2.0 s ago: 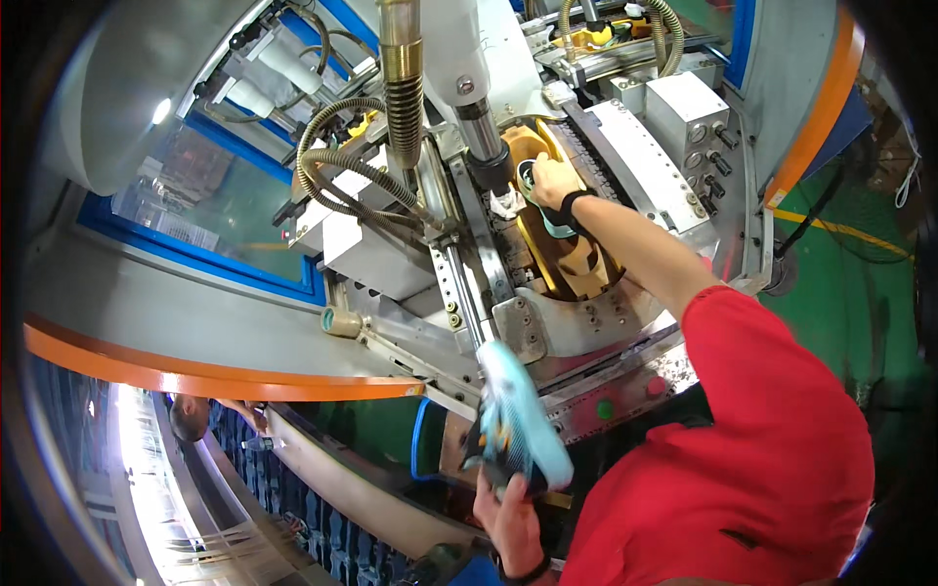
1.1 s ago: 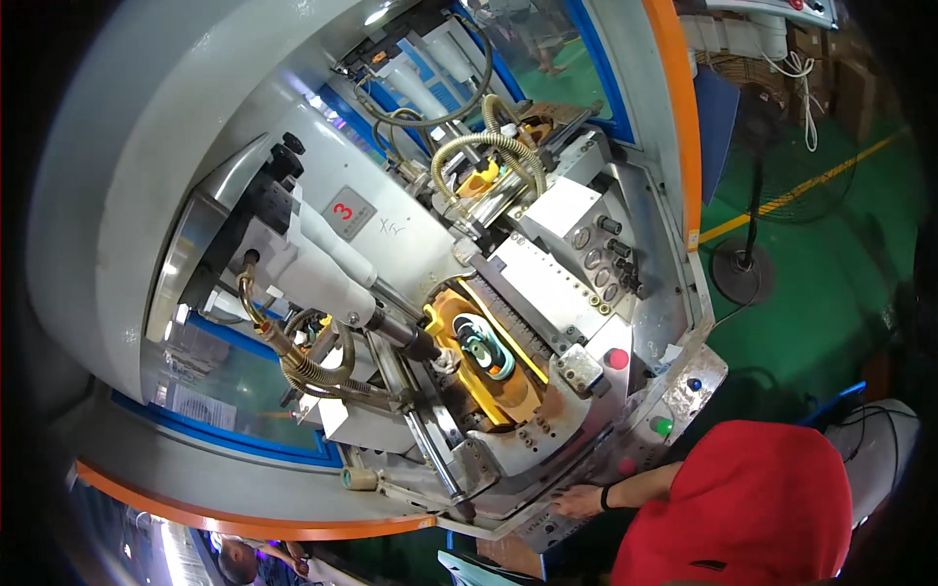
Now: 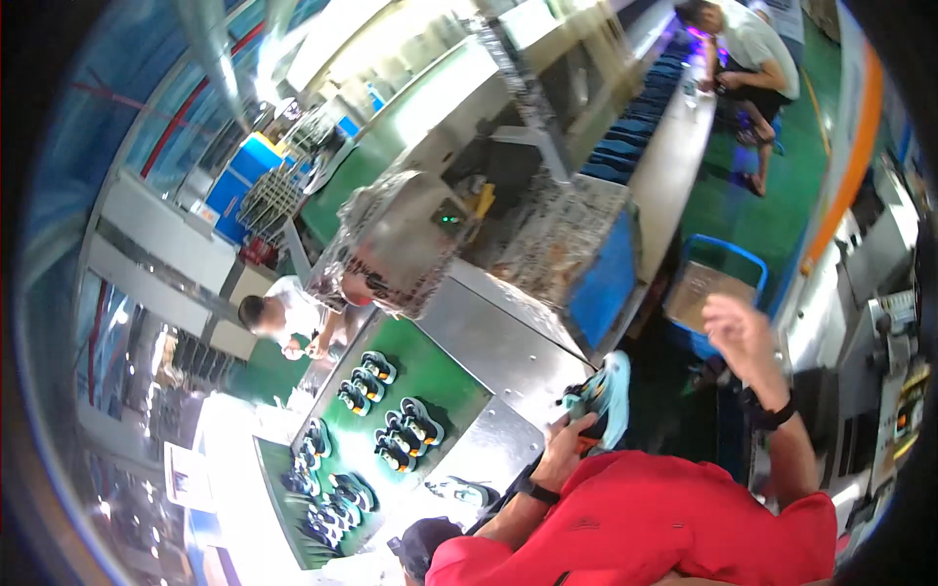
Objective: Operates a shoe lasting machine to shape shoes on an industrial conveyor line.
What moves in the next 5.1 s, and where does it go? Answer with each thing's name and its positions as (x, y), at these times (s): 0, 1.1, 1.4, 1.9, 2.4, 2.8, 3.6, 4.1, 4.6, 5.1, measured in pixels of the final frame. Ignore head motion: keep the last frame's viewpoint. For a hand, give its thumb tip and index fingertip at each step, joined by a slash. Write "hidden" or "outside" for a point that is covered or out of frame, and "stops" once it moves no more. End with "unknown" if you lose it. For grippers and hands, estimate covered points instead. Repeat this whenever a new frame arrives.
black and turquoise sneaker: (601, 403) (383, 341) (387, 341) (384, 351) stops
black and turquoise sneaker: hidden (325, 174) (330, 154) (336, 102) (739, 260) (854, 490) hidden (896, 409) (899, 418) (899, 418)
black and turquoise sneaker: hidden hidden hidden hidden (899, 418) (899, 418) (893, 426) (786, 315) (693, 382) (528, 394)
left hand: (593, 415)/(591, 408) (418, 354)/(396, 351) (414, 366)/(393, 358) (499, 358)/(500, 348) (700, 291)/(714, 248) (860, 443)/(862, 425) (888, 420)/(887, 415) (765, 333)/(760, 313) (673, 401)/(672, 389) (526, 411)/(522, 400)
right hand: (714, 334)/(712, 299) (322, 165)/(305, 162) (341, 143)/(328, 137) (370, 102)/(361, 75) (741, 295)/(793, 248) (840, 507)/(854, 507) unknown

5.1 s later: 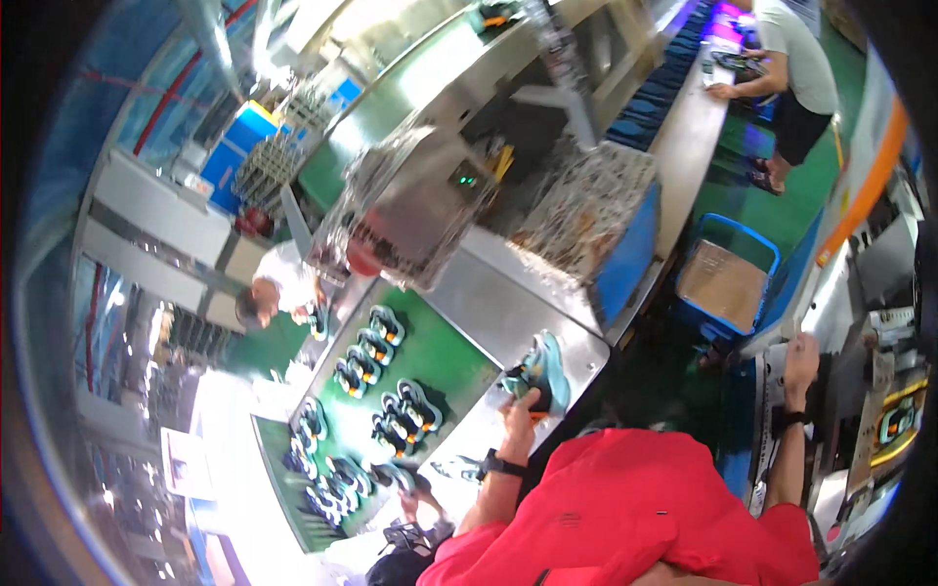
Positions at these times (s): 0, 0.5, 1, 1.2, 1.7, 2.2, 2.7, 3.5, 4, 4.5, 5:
black and turquoise sneaker: (538, 375) (439, 392) (440, 371) (439, 377) (424, 377) stops
black and turquoise sneaker: (495, 18) (495, 18) outside (497, 8) (480, 76) (767, 207) hidden hidden (896, 425) hidden hidden
black and turquoise sneaker: hidden hidden hidden hidden hidden hidden hidden hidden (838, 329) (782, 380) (772, 379)
left hand: (536, 393)/(532, 381) (453, 397)/(429, 395) (463, 387)/(437, 392) (463, 389)/(437, 394) (480, 238)/(520, 211) (736, 225)/(749, 203) (879, 453)/(876, 446) (883, 421)/(883, 420) (788, 327)/(784, 298) (737, 375)/(738, 351) (733, 377)/(734, 355)
right hand: (794, 343)/(798, 335) (504, 55)/(520, 28) (476, 20)/(489, 22) (475, 25)/(503, 25) (498, 92)/(464, 51) (788, 253)/(816, 218) unknown

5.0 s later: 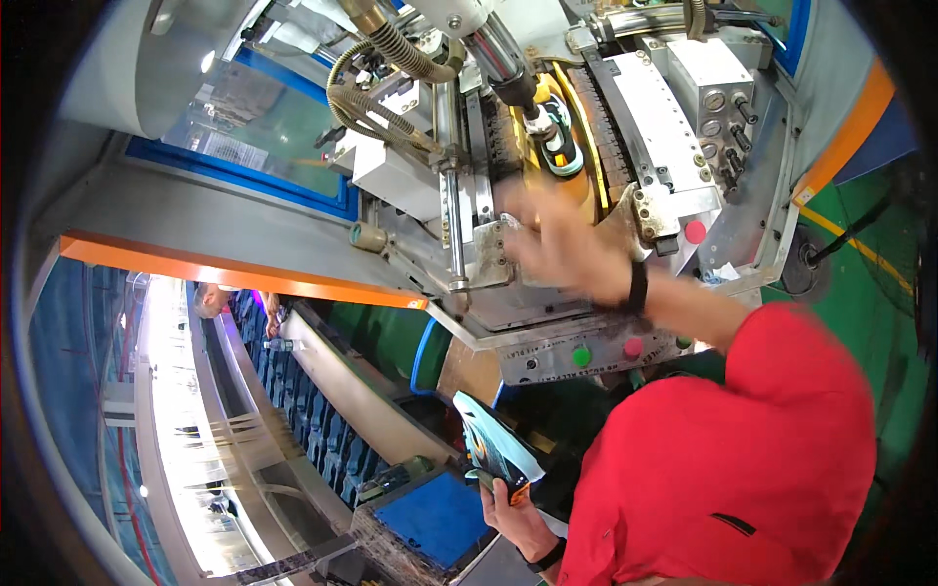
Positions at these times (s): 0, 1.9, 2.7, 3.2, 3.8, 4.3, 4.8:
black and turquoise sneaker: (498, 445) outside hidden hidden hidden hidden hidden
left hand: (498, 482)/(485, 469) outside outside/(400, 584) (444, 518)/(416, 503) (426, 538)/(397, 525) (409, 555)/(385, 559) (415, 558)/(399, 564)
right hand: (513, 232)/(511, 204) (352, 465)/(350, 458) (370, 507)/(356, 496) outside/(414, 580) outside (367, 584)/(357, 585) (318, 574)/(326, 581)

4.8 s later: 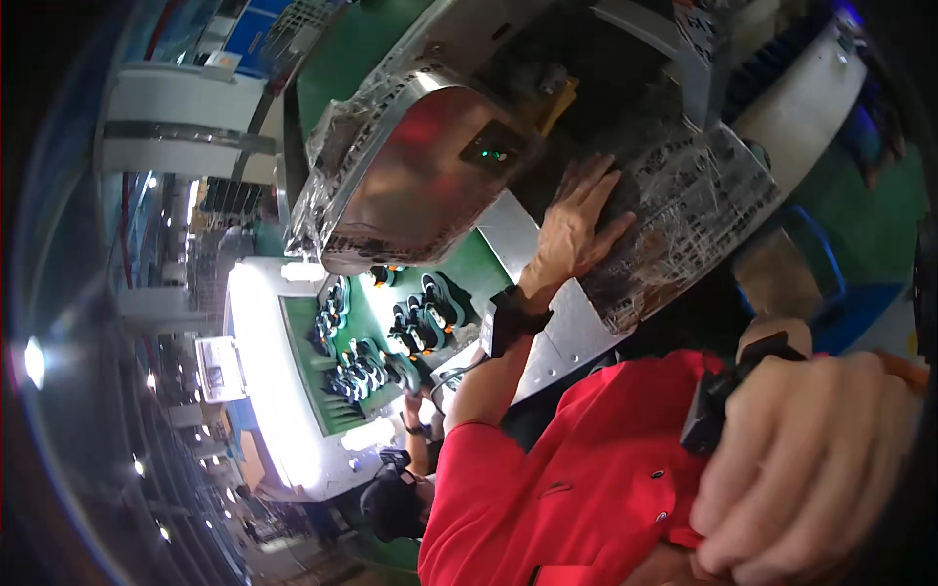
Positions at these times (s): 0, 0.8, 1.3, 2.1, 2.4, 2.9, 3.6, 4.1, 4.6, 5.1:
black and turquoise sneaker: hidden outside outside outside (324, 3) (257, 11) (720, 211) (694, 218) (708, 187) (662, 184)
left hand: (632, 217)/(617, 172) (586, 188)/(582, 116) outside (315, 40)/(273, 42) (353, 16)/(304, 24) (321, 45)/(274, 29) (665, 258)/(679, 168) (660, 404)/(741, 329) (557, 394)/(606, 326) (304, 481)/(244, 524)
right hand: (819, 551)/(798, 546) (734, 168)/(737, 165) (743, 170)/(744, 170) (754, 167)/(755, 176) (758, 176)/(757, 181) (759, 168)/(759, 174) (745, 232)/(746, 131) (726, 264)/(719, 188) (717, 223)/(733, 139) (663, 200)/(689, 172)

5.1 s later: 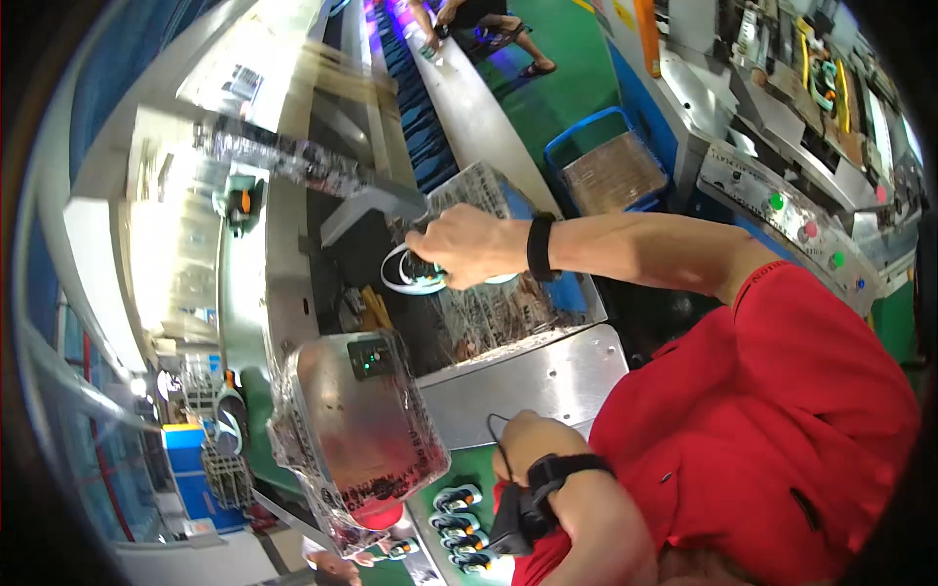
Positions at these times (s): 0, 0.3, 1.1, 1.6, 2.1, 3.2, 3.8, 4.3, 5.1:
black and turquoise sneaker: (437, 267) (473, 263) hidden hidden (828, 95) (824, 90) hidden hidden hidden
black and turquoise sneaker: (824, 82) (824, 82) (824, 82) (820, 81) (798, 120) (625, 391) (534, 493) (520, 488) (517, 496)
black and turquoise sneaker: (230, 416) (230, 416) (230, 416) (230, 416) (230, 416) (230, 416) (230, 416) (228, 406) (223, 388)
right hand: (453, 270)/(436, 244) (514, 283)/(488, 225) unknown

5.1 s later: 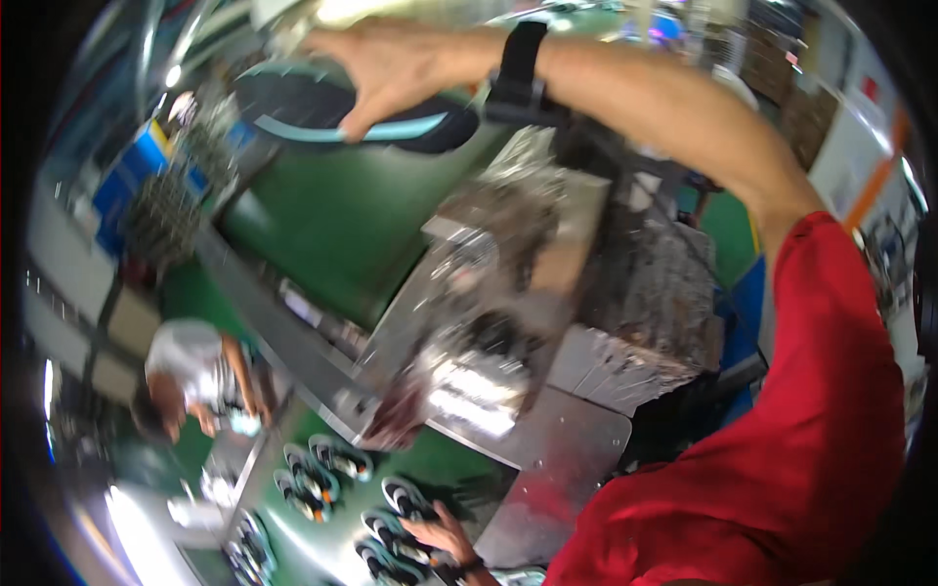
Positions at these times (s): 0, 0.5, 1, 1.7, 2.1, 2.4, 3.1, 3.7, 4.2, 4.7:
black and turquoise sneaker: hidden hidden (891, 434) (863, 410) (877, 413) (859, 380) (839, 417) (837, 433) (771, 439) (597, 480)
black and turquoise sneaker: (413, 505) hidden hidden hidden hidden hidden hidden hidden (524, 554) (524, 554)
black and turquoise sneaker: (352, 110) (837, 244) (883, 422) hidden (874, 417) (865, 409) (889, 417) (889, 417) (889, 417) hidden
left hand: (436, 502)/(399, 518) (806, 330)/(760, 274) (861, 408)/(854, 407) (850, 413)/(853, 392) (840, 413)/(837, 406) (806, 398)/(809, 375) (791, 417)/(783, 408) (785, 432)/(780, 425) (724, 458)/(716, 448) (569, 483)/(555, 481)
right hand: (353, 132)/(313, 54) (816, 306)/(857, 218) (863, 434)/(868, 421) unknown

